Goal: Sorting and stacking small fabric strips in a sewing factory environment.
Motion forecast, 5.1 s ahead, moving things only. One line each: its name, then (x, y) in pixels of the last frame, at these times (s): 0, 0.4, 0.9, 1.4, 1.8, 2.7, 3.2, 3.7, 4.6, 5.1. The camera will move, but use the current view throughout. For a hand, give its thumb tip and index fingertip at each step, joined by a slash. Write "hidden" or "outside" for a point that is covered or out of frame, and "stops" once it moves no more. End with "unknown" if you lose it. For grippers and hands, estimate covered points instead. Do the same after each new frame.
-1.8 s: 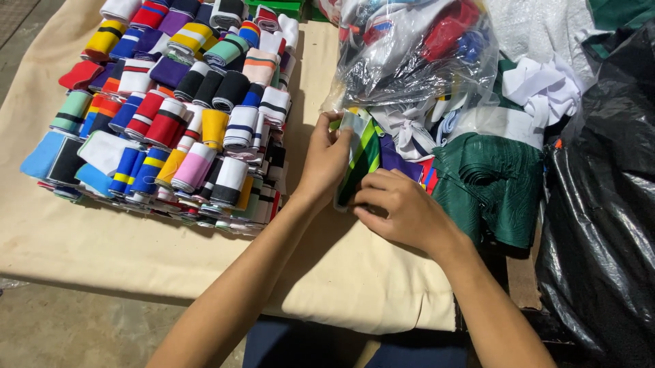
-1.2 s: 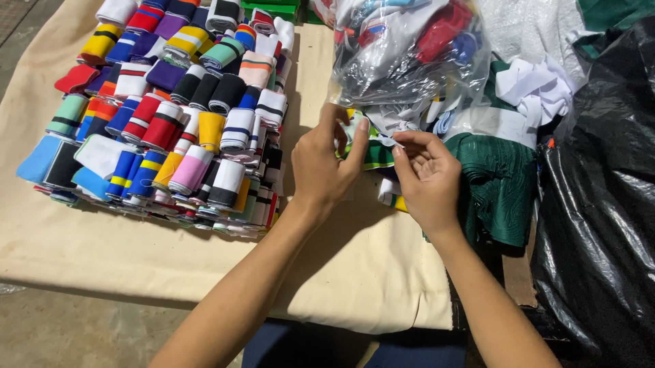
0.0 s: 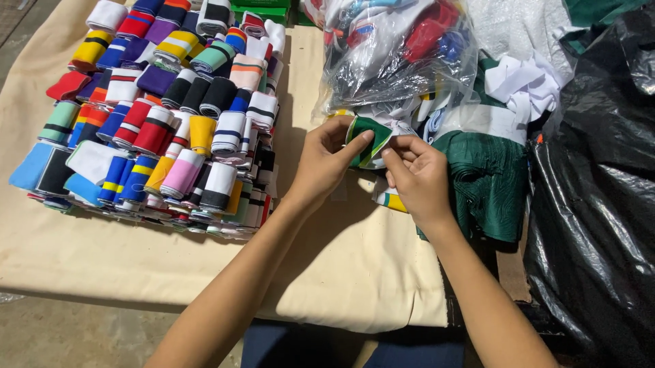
green striped fabric strip: (368, 141) (378, 143) (371, 148) (369, 150) (370, 151) (376, 150) (372, 156) (374, 153) (370, 157) (367, 168)
left hand: (374, 133)/(370, 127) (377, 135)/(378, 133) (378, 142)/(373, 126) (378, 142)/(370, 122) (372, 135)/(362, 117) (378, 144)/(375, 141) (371, 143)/(373, 133) (376, 147)/(377, 126) (364, 193)/(352, 174) (367, 138)/(372, 138)
right hand: (384, 151)/(385, 142) (397, 148)/(401, 139) (392, 142)/(392, 135) (389, 149)/(389, 142) (391, 145)/(386, 139) (398, 139)/(396, 133) (390, 150)/(385, 143) (383, 144)/(390, 125) (401, 114)/(399, 106) (385, 139)/(385, 132)

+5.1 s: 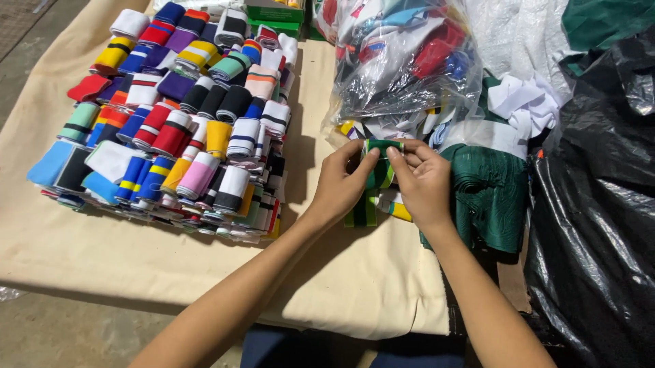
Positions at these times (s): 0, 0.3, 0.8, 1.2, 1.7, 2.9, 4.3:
left hand: (374, 148)/(378, 147) (371, 142)/(378, 143) (373, 145)/(377, 147) (374, 148)/(377, 135) (365, 148)/(376, 144) (367, 144)/(366, 121) (361, 144)/(368, 129)
right hand: (391, 149)/(391, 142) (390, 150)/(390, 145) (382, 155)/(389, 150) (391, 148)/(391, 139) (395, 149)/(389, 147) (388, 146)/(389, 127) (384, 148)/(382, 135)

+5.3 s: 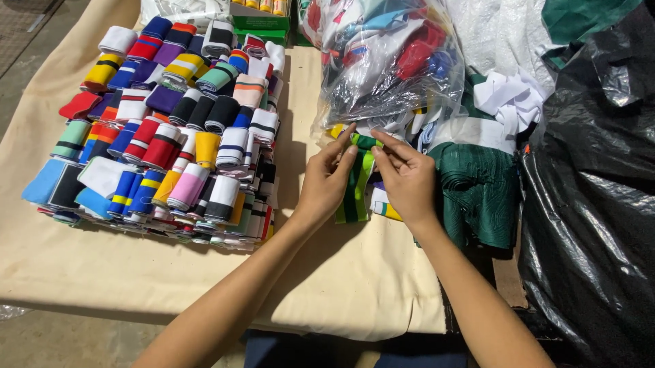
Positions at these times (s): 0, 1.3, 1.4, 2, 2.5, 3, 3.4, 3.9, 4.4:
left hand: (354, 150)/(355, 123) (363, 158)/(360, 150) (362, 160)/(359, 150) (361, 157)/(361, 148) (364, 159)/(362, 147) (361, 160)/(359, 149) (362, 159)/(357, 150) stops
right hand: (374, 151)/(372, 133) (375, 155)/(371, 145) (379, 153)/(371, 143) (372, 157)/(370, 146) (367, 161)/(375, 155) (368, 162)/(376, 148) (364, 165)/(369, 150) (366, 160)/(367, 153) (374, 159)/(370, 148)

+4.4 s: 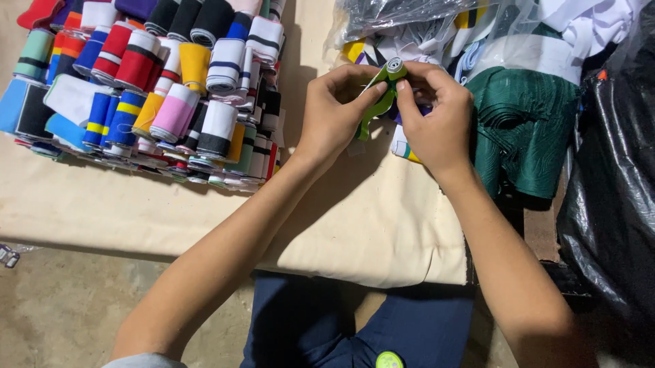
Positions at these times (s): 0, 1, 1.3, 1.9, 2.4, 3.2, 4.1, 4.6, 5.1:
green striped fabric strip: (384, 88) (384, 85) (386, 85) (389, 83) (390, 80) (389, 78) (394, 68) (319, 103) (195, 116)
left hand: (384, 86)/(384, 78) (386, 84)/(387, 63) (386, 80)/(382, 63) (395, 80)/(387, 52) (385, 81)/(384, 76) (384, 86)/(380, 47) (389, 73)/(372, 55) (304, 127)/(275, 113) (167, 141)/(146, 141)
right hand: (403, 83)/(399, 69) (399, 83)/(400, 75) (394, 85)/(407, 79) (392, 93)/(408, 75) (397, 79)/(418, 66) (397, 80)/(411, 68) (399, 76)/(414, 47) (329, 82)/(326, 60) (182, 94)/(175, 90)

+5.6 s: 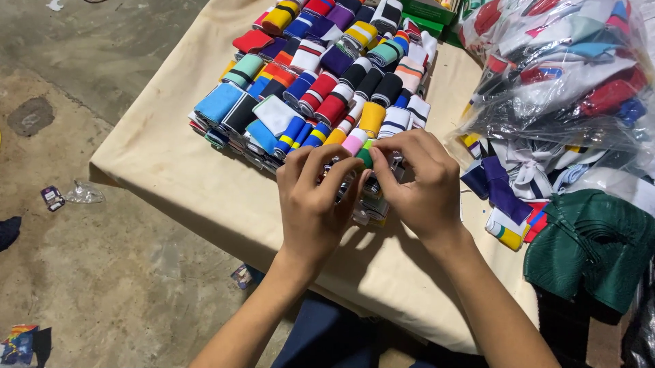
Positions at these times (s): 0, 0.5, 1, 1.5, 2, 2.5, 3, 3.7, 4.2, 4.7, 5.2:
navy and pale blue fabric strip: (476, 181) (476, 181) hidden hidden hidden (492, 161) (489, 182) (496, 154) (503, 168) (509, 176) (519, 171)
purple fabric strip: (501, 188) (501, 188) (501, 188) (503, 181) (505, 174) (542, 180) (534, 181) (520, 188) hidden hidden hidden
left hand: (362, 165)/(357, 163) (367, 173)/(374, 164) (416, 197)/(411, 192) (536, 172)/(529, 151) (522, 126)/(512, 121) (506, 162)/(501, 151) (486, 201)/(493, 172) (522, 151)/(503, 144) (525, 138)/(539, 145) (520, 159)/(543, 154) (535, 178)/(563, 144)
right hand: (373, 145)/(373, 145) (377, 150)/(373, 148) (429, 160)/(424, 160) (506, 200)/(515, 168) (502, 185)/(517, 169) (537, 187)/(548, 176) (531, 186)/(541, 169) (511, 187)/(535, 163) (523, 173)/(542, 163) (525, 172)/(532, 166) (524, 177)/(517, 161)

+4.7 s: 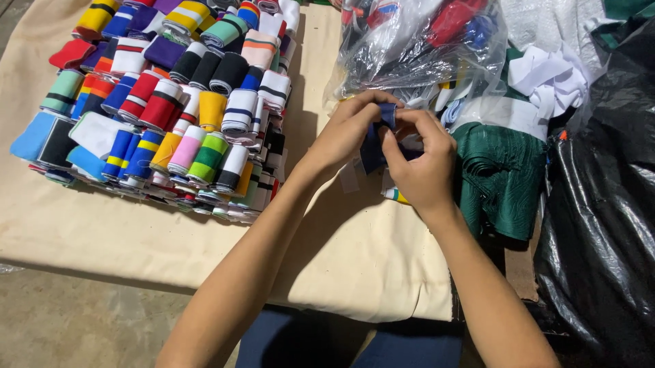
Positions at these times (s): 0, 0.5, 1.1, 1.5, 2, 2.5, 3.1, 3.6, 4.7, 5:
navy and pale blue fabric strip: (377, 135) (383, 128) (385, 128) (372, 134) (385, 123) (388, 119) (382, 120) (394, 118) (376, 117) (380, 122)
left hand: (381, 115)/(405, 103) (394, 132)/(409, 89) (381, 122)/(389, 96) (355, 108)/(373, 97) (364, 114)/(357, 123) (384, 95)/(378, 145) (378, 102)/(386, 117) (391, 124)/(392, 101) (377, 109)/(370, 94) (383, 113)/(383, 107)
right hand: (387, 127)/(391, 120) (392, 132)/(382, 117) (387, 128)/(378, 127) (390, 131)/(378, 149) (405, 115)/(384, 128) (407, 114)/(387, 120) (397, 121)/(377, 136) (409, 115)/(389, 128) (402, 118)/(400, 118) (388, 135)/(388, 115)

